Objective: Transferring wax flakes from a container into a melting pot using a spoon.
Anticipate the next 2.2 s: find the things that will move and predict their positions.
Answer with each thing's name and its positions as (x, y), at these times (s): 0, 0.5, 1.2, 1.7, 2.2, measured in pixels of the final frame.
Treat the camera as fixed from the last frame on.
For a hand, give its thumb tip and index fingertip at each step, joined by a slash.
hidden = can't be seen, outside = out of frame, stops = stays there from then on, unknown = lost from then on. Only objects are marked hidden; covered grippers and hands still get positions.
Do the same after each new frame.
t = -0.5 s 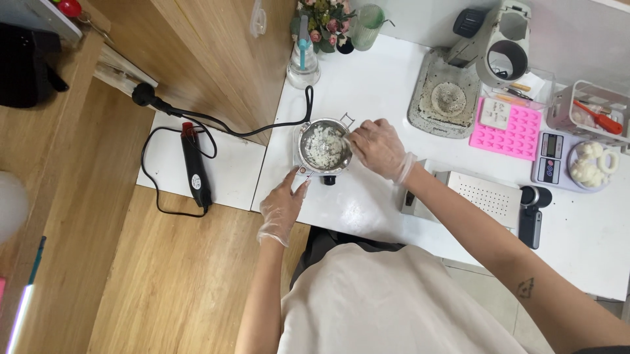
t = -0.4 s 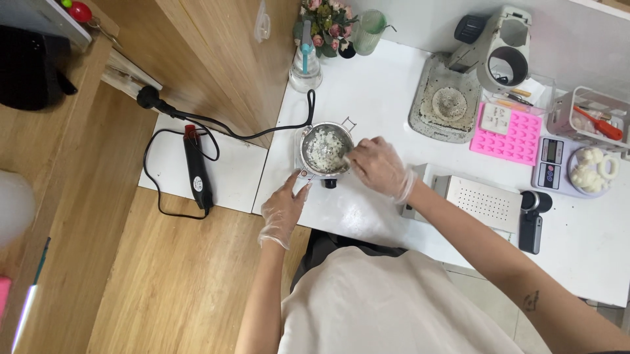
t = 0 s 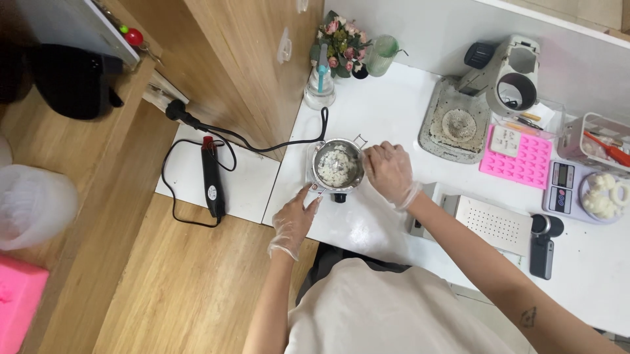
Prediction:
small stirring spoon: (360, 157) (355, 165) (346, 153) (344, 160) (347, 159)
right hand: (362, 157)/(365, 157) (355, 153)/(359, 156) (352, 154)/(350, 156) (346, 161)/(346, 161) (353, 158)/(353, 158)

